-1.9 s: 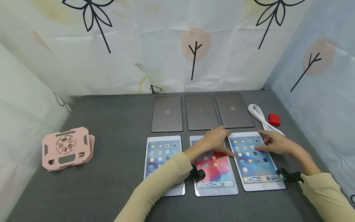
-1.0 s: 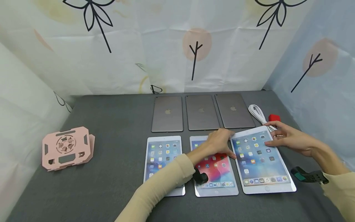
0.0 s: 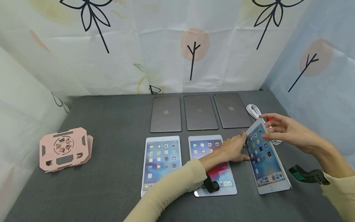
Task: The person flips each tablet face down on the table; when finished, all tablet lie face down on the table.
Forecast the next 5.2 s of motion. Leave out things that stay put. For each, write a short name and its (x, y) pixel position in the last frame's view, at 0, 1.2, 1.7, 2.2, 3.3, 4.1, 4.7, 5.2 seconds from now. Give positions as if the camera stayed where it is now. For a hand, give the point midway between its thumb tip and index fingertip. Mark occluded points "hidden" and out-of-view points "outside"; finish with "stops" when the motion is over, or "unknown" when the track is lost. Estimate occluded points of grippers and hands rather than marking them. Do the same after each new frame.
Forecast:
white and gold tablet: (266, 157) (253, 156) (249, 155) (251, 156) (253, 159) stops
left hand: (248, 145) (248, 128) (239, 130) (236, 136) (235, 141) (235, 145) (226, 140) (198, 140)
right hand: (263, 126) (247, 141) (249, 138) (256, 135) (256, 140) (253, 139) (237, 134) (221, 138)

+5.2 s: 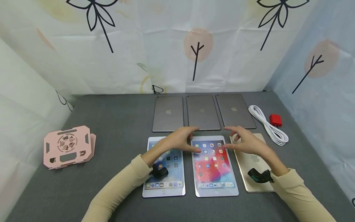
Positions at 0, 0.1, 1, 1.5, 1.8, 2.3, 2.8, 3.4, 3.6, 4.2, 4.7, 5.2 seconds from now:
white and gold tablet: (214, 165) (214, 165) (214, 165) (214, 164) (215, 163) (217, 162) (228, 158) (242, 156) (242, 156) (240, 156) (236, 156) (229, 156)
left hand: (200, 140) (197, 141) (197, 147) (197, 147) (197, 146) (200, 143) (211, 140) (226, 140) (227, 140) (227, 141) (229, 126) (223, 125)
right hand: (224, 139) (222, 141) (221, 146) (221, 143) (221, 141) (226, 139) (237, 131) (244, 126) (243, 126) (236, 125) (232, 124) (226, 138)

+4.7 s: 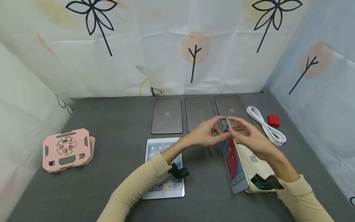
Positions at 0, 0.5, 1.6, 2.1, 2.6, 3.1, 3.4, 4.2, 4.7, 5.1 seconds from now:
white and gold tablet: (234, 157) (228, 157) (218, 159) (212, 161) stops
left hand: (227, 127) (221, 126) (206, 130) (198, 137) (196, 140) (195, 141) (195, 142) stops
right hand: (230, 124) (224, 139) (221, 143) (220, 142) (220, 141) (219, 141) (218, 142) stops

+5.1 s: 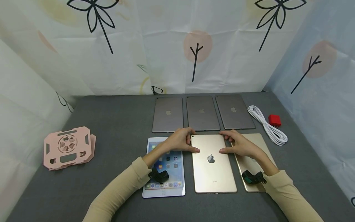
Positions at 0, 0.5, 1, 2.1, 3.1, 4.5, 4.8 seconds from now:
white and gold tablet: (164, 166) (164, 166) (164, 166) (164, 165) (163, 165) (183, 160) (186, 159)
left hand: (197, 143) (198, 143) (183, 142) (152, 148) (151, 147) (174, 144) (179, 144)
right hand: (218, 143) (217, 143) (205, 137) (179, 145) (179, 145) (194, 137) (196, 135)

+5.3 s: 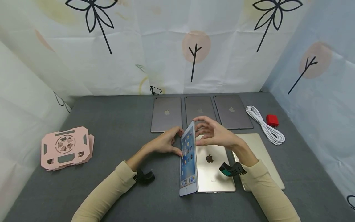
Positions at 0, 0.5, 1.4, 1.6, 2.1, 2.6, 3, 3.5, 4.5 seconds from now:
white and gold tablet: (188, 158) (185, 158) (177, 157) (175, 157) (171, 158) (165, 160) (164, 163) (164, 162) (167, 163)
left hand: (184, 144) (182, 143) (176, 128) (173, 128) (166, 130) (154, 133) (151, 138) (152, 141) (154, 144)
right hand: (194, 132) (188, 131) (179, 141) (179, 143) (179, 144) (178, 145) (179, 146) (179, 143) (179, 143)

